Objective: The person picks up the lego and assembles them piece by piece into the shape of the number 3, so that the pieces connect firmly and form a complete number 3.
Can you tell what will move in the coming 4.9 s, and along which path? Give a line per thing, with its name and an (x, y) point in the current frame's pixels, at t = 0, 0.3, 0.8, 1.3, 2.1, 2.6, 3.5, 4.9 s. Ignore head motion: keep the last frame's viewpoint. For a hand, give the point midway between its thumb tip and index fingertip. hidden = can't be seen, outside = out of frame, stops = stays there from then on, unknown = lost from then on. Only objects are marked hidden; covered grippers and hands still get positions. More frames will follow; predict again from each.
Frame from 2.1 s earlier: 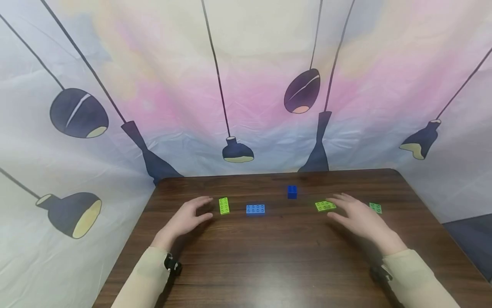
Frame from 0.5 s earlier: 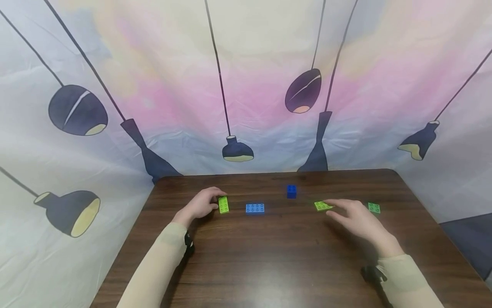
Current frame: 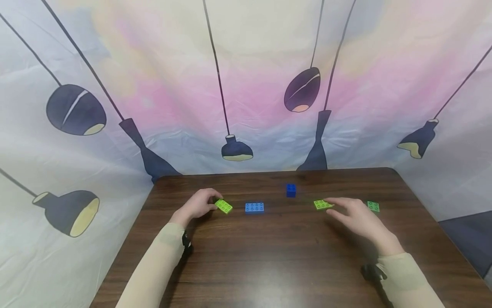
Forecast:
lime green 2x4 lego brick: (224, 206) (224, 208) (227, 208) (259, 217) (279, 227) (280, 231) (277, 235) (276, 235)
left hand: (213, 204) (212, 208) (215, 211) (246, 220) (267, 230) (267, 232) (264, 237) (263, 237)
right hand: (322, 206) (321, 206) (322, 206) (323, 205) (323, 206) (323, 206) (325, 206) (359, 205)

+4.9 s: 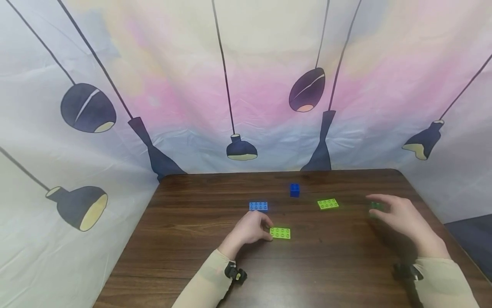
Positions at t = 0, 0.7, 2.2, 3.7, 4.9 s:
right hand: (363, 205) (369, 206) (375, 211) (376, 212) (373, 214)

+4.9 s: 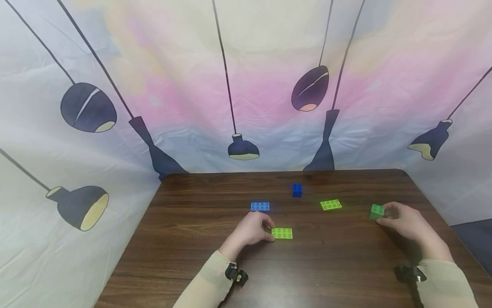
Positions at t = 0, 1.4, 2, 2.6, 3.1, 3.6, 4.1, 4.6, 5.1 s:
green 2x2 lego brick: (377, 212) (327, 219) (306, 220) (294, 226) (290, 227) stops
right hand: (377, 215) (324, 220) (302, 223) (290, 229) stops

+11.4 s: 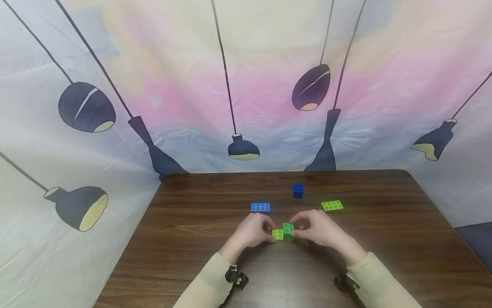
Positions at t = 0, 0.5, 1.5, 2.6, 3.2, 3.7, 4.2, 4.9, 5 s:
left hand: (269, 237) (269, 237) (269, 237) (268, 234) (261, 210) (257, 201) (255, 207) stops

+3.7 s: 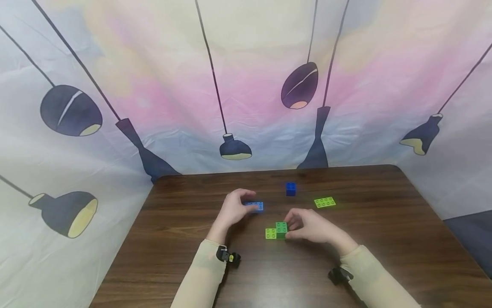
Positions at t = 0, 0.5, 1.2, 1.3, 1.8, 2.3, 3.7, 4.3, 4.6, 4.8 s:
light blue 2x4 lego brick: (254, 206) (254, 206) (254, 207) (254, 208) (254, 208) (255, 208) (262, 211) (268, 217) (271, 220) (272, 221)
left hand: (250, 201) (248, 206) (248, 208) (248, 208) (248, 207) (249, 209) (257, 212) (264, 218) (268, 221) (269, 223)

